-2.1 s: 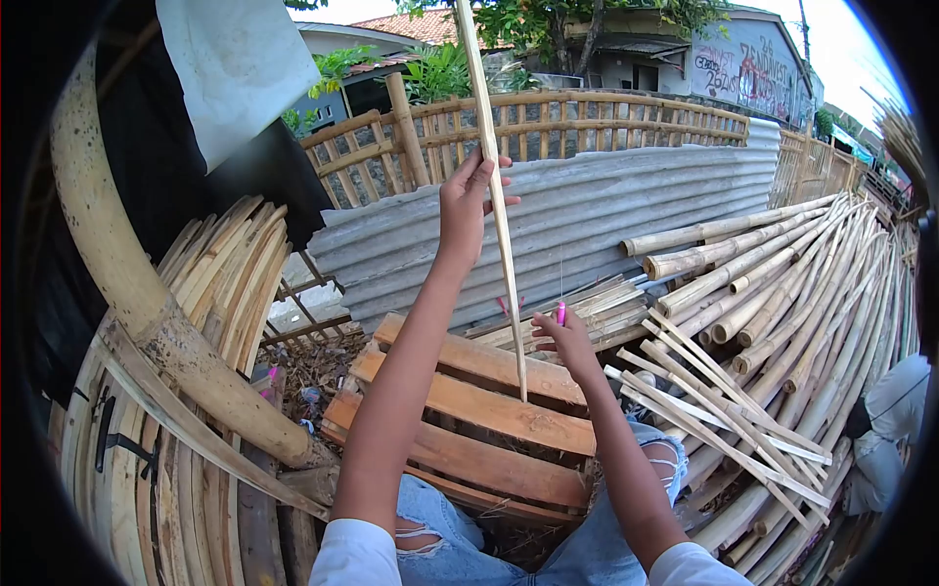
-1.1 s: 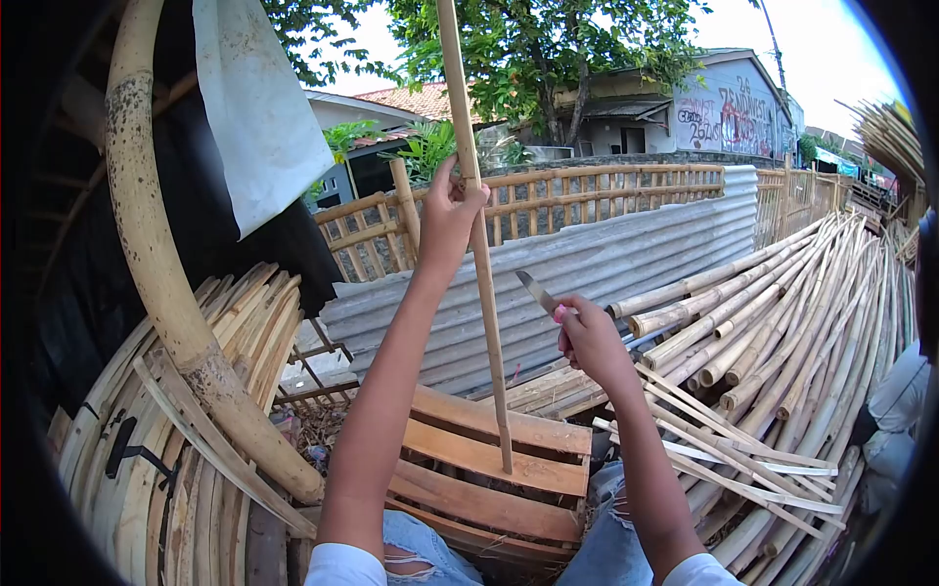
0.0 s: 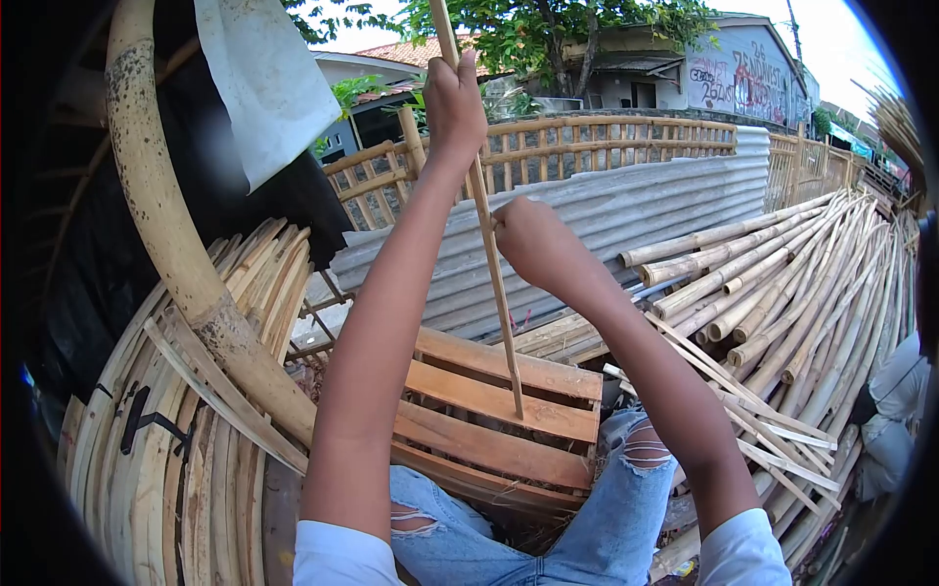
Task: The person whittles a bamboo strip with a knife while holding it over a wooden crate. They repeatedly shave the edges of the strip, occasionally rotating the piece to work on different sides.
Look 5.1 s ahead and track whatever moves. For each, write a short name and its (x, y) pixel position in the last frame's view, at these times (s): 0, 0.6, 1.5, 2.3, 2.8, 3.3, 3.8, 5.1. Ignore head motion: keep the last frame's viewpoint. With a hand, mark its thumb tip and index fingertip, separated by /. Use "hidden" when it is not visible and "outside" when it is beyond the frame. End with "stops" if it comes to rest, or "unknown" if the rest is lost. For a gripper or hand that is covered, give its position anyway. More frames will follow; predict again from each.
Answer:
long bamboo strip: (480, 198) (503, 192) (492, 192) (487, 180) (479, 183) (483, 161) (495, 156) (466, 163)
knife with pink handle: (494, 223) (518, 156) (513, 251) (518, 312) (520, 354) (524, 375) (512, 207) (515, 341)
left hand: (473, 50)/(465, 78) (502, 57)/(484, 72) (493, 56)/(483, 78) (487, 55)/(483, 75) (478, 58)/(472, 77) (483, 53)/(482, 76) (496, 56)/(504, 76) (459, 58)/(476, 75)
right hand: (503, 213)/(507, 219) (526, 171)/(523, 178) (525, 273)/(521, 249) (527, 339)/(529, 319) (524, 373)/(527, 347) (525, 379)/(522, 369) (523, 209)/(517, 200) (515, 342)/(514, 344)

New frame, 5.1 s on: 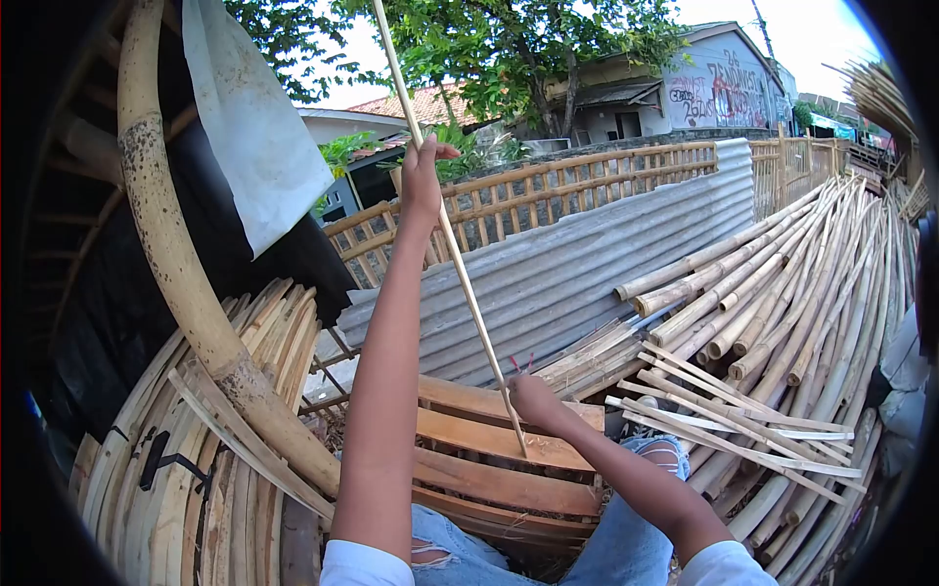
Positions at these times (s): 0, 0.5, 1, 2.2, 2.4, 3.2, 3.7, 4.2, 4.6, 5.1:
long bamboo strip: (446, 227) (454, 241) (459, 230) (479, 308) (488, 309) (499, 296) (498, 297) (500, 312) (505, 308) (505, 305)
knife with pink handle: (509, 382) (518, 415) (501, 359) (518, 417) (521, 400) (520, 391) (529, 422) (525, 404) (529, 430) (521, 398)
left hand: (430, 133)/(447, 145) (435, 130)/(448, 146) (437, 138)/(449, 145) (466, 210)/(474, 217) (478, 210)/(483, 218) (493, 206)/(494, 219) (491, 210)/(490, 221) (486, 213)/(488, 224) (496, 211)/(498, 221) (497, 214)/(503, 229)
right hand: (509, 383)/(509, 385) (519, 415)/(518, 404) (490, 376)/(499, 364) (522, 424)/(522, 410) (526, 413)/(524, 398) (526, 422)/(529, 398) (527, 438)/(530, 417) (527, 425)/(532, 401) (530, 443)/(533, 424) (523, 428)/(529, 402)

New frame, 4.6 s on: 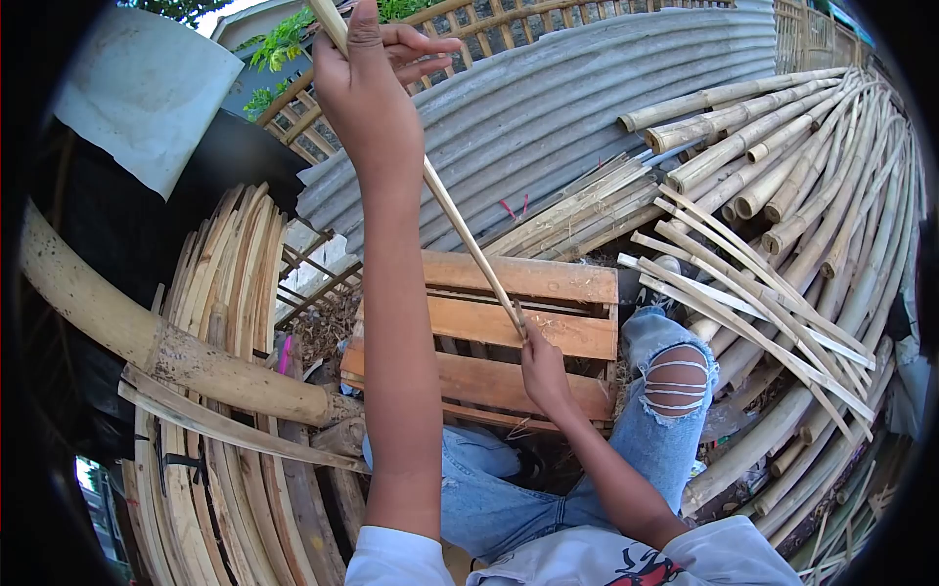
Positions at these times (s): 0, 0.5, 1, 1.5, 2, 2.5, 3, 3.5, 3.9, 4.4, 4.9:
long bamboo strip: (428, 173) (428, 167) (428, 166) (412, 169) (418, 171) (410, 130) (332, 84) (317, 128) (315, 168) (346, 159) (391, 155)
knife with pink handle: (521, 319) (503, 284) (524, 324) (509, 304) (514, 307) (523, 320) (524, 329) (516, 317) (504, 304) (496, 290) (503, 283)
left hand: (363, 0)/(389, 21) (362, 3)/(401, 31) (363, 6)/(389, 25) (334, 3)/(360, 16) (332, 9)/(368, 28) (357, 6)/(376, 39) (364, 92)/(391, 107) (405, 188)/(427, 203) (389, 204)/(410, 215) (412, 191)/(426, 205) (436, 175)/(455, 193)
right hand: (524, 338)/(526, 309) (510, 328)/(514, 289) (526, 344)/(529, 316) (517, 341)/(520, 311) (524, 336)/(522, 311) (527, 338)/(527, 312) (529, 343)/(527, 318) (512, 344)/(521, 312) (508, 339)/(512, 306) (504, 338)/(513, 300) (505, 323)/(509, 281)

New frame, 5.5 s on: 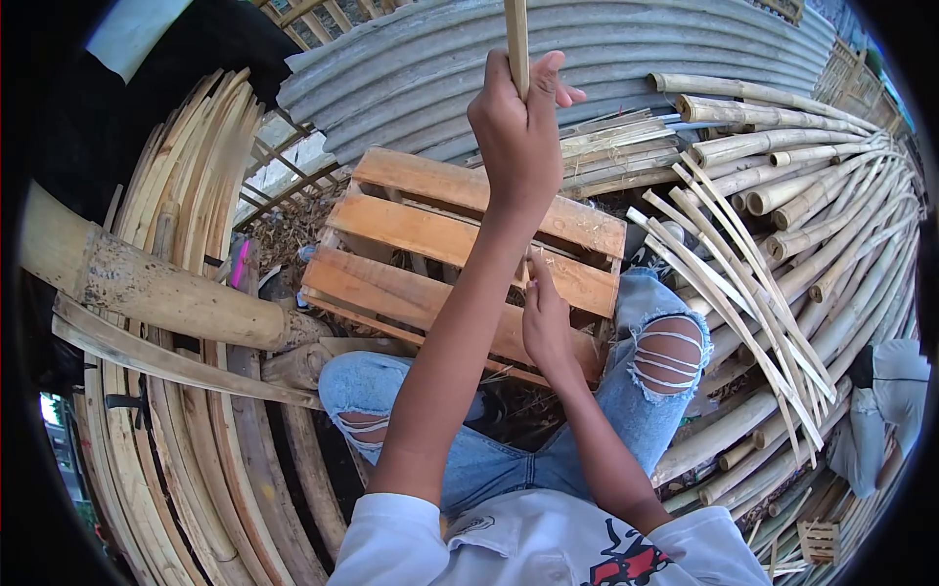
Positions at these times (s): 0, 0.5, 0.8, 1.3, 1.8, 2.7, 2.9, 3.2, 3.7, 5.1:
long bamboo strip: (519, 73) (535, 88) (547, 81) (498, 75) (476, 74) (484, 84) (500, 90) (501, 91) (458, 75) (438, 82)
knife with pink handle: (530, 267) (540, 240) (536, 249) (531, 263) (522, 214) (528, 277) (527, 256) (526, 260) (532, 264) (512, 223)
left hand: (553, 54)/(551, 72) (544, 57)/(549, 77) (577, 57)/(562, 74) (533, 53)/(520, 69) (508, 59)/(508, 89) (514, 63)/(511, 89) (533, 68)/(528, 97) (533, 71)/(527, 103) (484, 61)/(488, 85) (467, 68)/(480, 110)
right hand: (535, 268)/(541, 233) (534, 258)/(547, 221) (537, 248)/(564, 208) (515, 278)/(542, 241) (519, 256)/(540, 215) (522, 296)/(535, 265) (524, 291)/(536, 261) (521, 295)/(532, 266) (532, 295)/(541, 267) (519, 260)/(527, 229)

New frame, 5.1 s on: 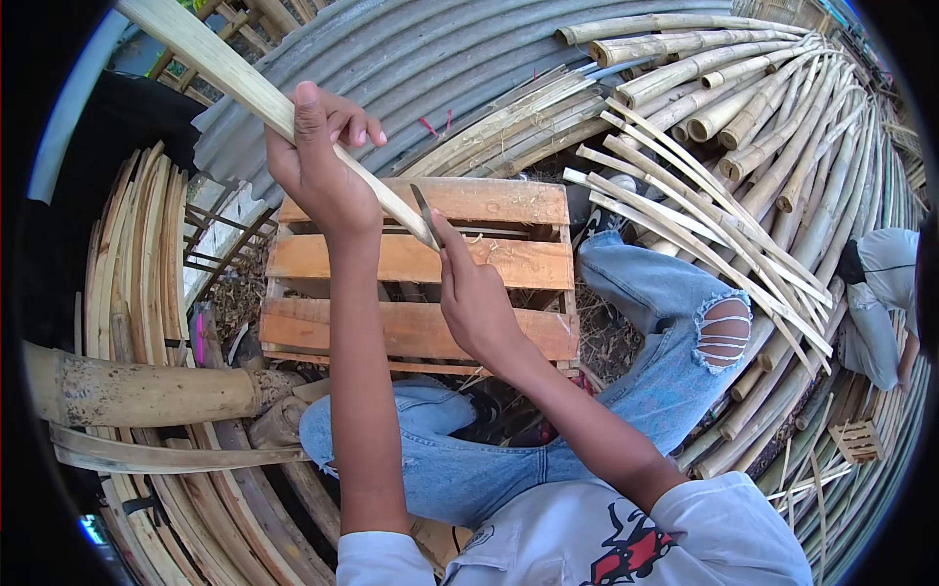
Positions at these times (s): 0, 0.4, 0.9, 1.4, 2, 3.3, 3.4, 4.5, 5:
long bamboo strip: (279, 114) (321, 96) (334, 96) (332, 92) (345, 77) (365, 76) (357, 77) (296, 96) (272, 107)
knife with pink handle: (431, 226) (440, 213) (459, 247) (470, 276) (448, 215) (468, 255) (470, 264) (431, 221) (453, 266)
left hand: (301, 88)/(336, 125) (344, 70)/(367, 98) (365, 69)/(384, 98) (360, 59)/(376, 77) (384, 56)/(401, 88) (399, 51)/(407, 65) (392, 52)/(402, 66) (330, 79)/(349, 92) (304, 87)/(327, 95)
right hand: (448, 262)/(449, 226) (457, 245)/(451, 212) (469, 273)/(466, 241) (473, 290)/(473, 265) (464, 259)/(463, 214) (468, 276)/(478, 293) (467, 287)/(479, 301) (436, 244)/(450, 268) (452, 289)/(460, 295)

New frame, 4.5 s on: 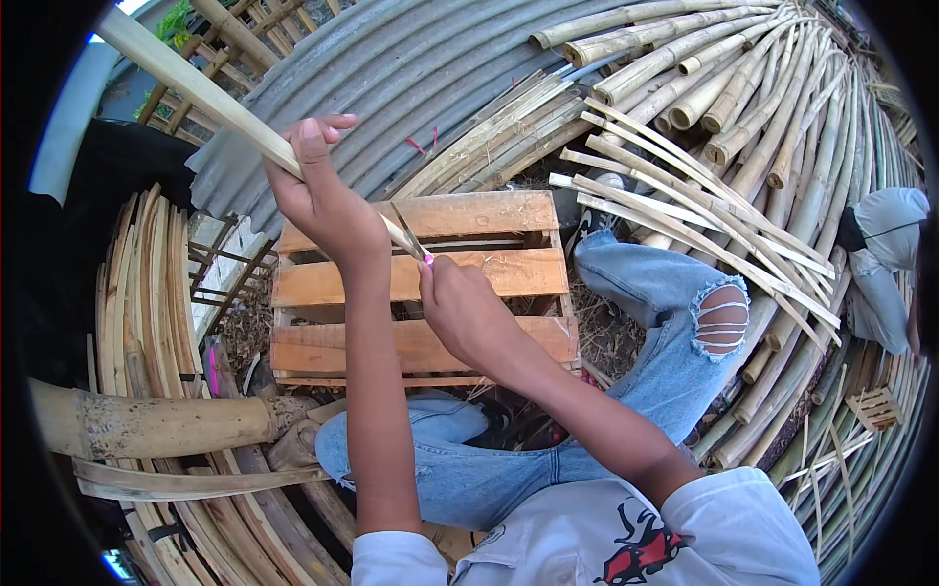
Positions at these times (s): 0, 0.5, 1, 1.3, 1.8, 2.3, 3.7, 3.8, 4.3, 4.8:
long bamboo strip: (274, 146) (254, 157) (290, 130) (308, 139) (312, 138) (268, 149) (326, 142) (313, 143) (292, 149) (289, 155)
knife with pink handle: (417, 243) (446, 283) (443, 262) (433, 247) (453, 270) (419, 259) (435, 216) (431, 221) (416, 232) (426, 249)
left hand: (301, 127)/(321, 136) (280, 136)/(303, 140) (322, 110)/(336, 120) (324, 108)/(338, 120) (334, 105)/(348, 121) (286, 131)/(316, 139) (350, 108)/(362, 125) (338, 113)/(353, 124) (318, 123)/(333, 139) (313, 128)/(327, 140)
right hand: (423, 264)/(439, 285) (447, 304)/(456, 309) (445, 276)/(457, 291) (442, 272)/(453, 297) (455, 268)/(467, 304) (420, 272)/(434, 300) (446, 231)/(455, 258) (441, 234)/(453, 259) (424, 258)/(444, 278) (429, 258)/(445, 274)

